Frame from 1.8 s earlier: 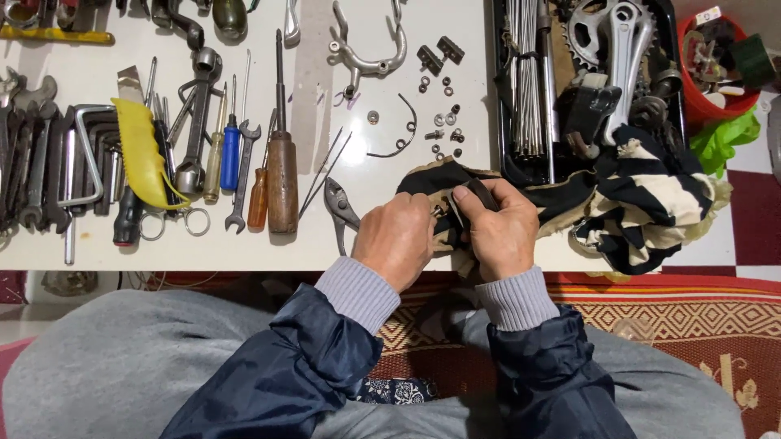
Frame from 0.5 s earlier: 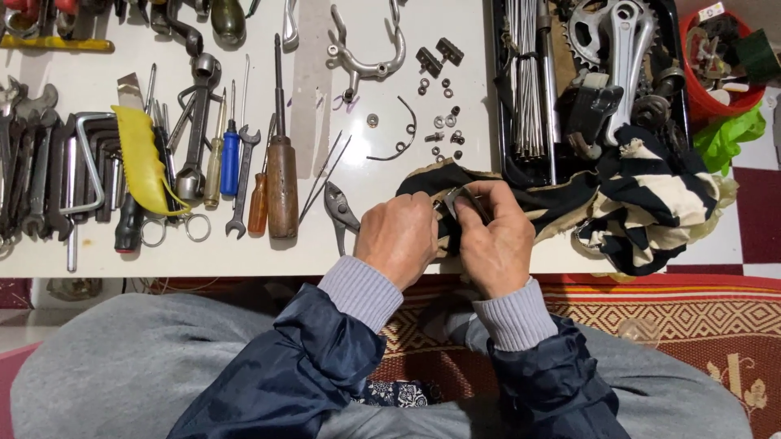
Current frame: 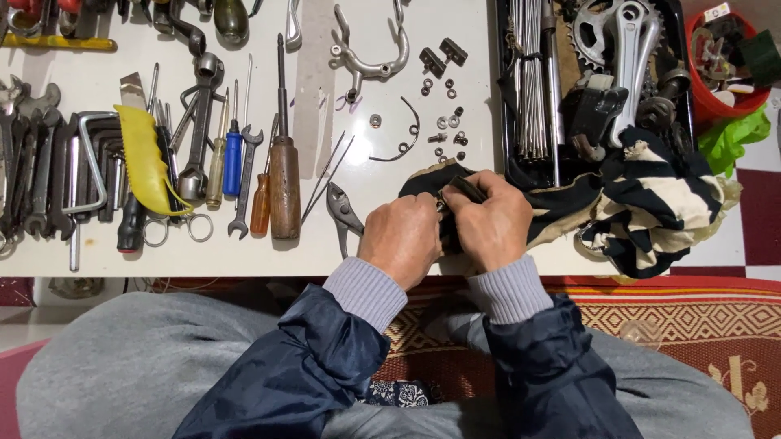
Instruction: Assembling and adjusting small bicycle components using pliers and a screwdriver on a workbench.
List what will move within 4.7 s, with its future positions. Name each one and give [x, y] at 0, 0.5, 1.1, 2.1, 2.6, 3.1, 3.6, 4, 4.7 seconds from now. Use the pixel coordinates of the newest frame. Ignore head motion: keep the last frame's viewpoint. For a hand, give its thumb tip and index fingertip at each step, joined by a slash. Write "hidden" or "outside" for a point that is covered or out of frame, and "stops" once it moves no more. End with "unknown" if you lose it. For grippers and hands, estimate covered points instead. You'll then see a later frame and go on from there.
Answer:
dark folded sandpaper: [467, 190] [469, 199] [467, 184] [466, 186] [476, 184] [473, 197] [486, 195] [468, 184] [466, 184]
right hand: [451, 192]/[455, 188] [450, 202]/[456, 200] [448, 188]/[458, 185] [450, 191]/[455, 187] [456, 187]/[468, 185] [452, 200]/[462, 198] [469, 192]/[472, 197] [454, 187]/[459, 187] [449, 186]/[454, 187]

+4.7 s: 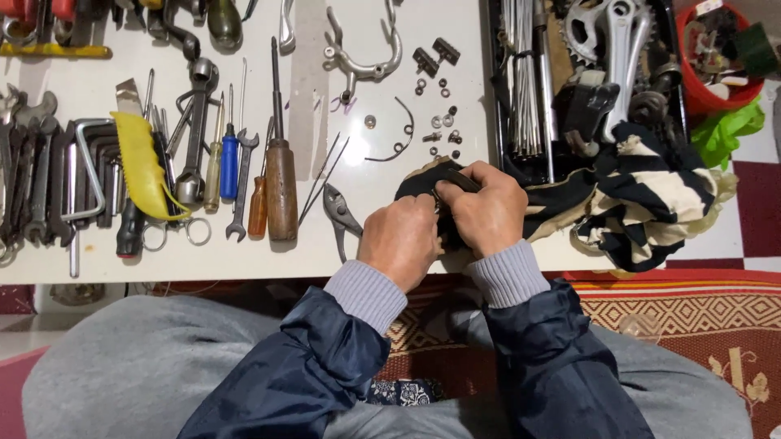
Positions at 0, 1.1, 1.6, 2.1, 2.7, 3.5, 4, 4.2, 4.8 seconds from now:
dark folded sandpaper: [461, 182] [464, 186] [474, 182] [461, 184] [468, 191] [469, 196] [468, 195] [469, 193] [467, 186]
right hand: [445, 184]/[450, 185] [446, 189]/[457, 193] [455, 181]/[468, 182] [447, 189]/[457, 188] [449, 197]/[461, 196] [449, 201]/[460, 197] [451, 195]/[459, 197] [452, 195]/[460, 197] [451, 189]/[460, 192]

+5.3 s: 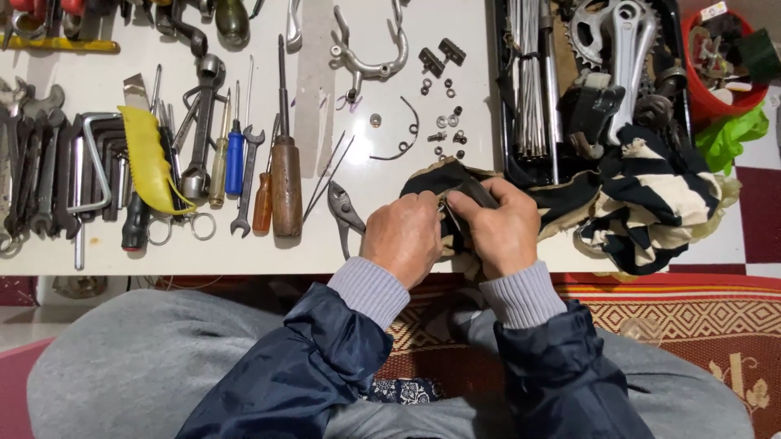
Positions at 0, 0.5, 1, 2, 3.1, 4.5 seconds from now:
dark folded sandpaper: [476, 194] [471, 186] [476, 188] [497, 202] [481, 192] [475, 186]
right hand: [455, 196]/[467, 199] [454, 189]/[464, 190] [454, 193]/[465, 196] [478, 198]/[486, 200] [461, 189]/[471, 189] [461, 187]/[465, 190]

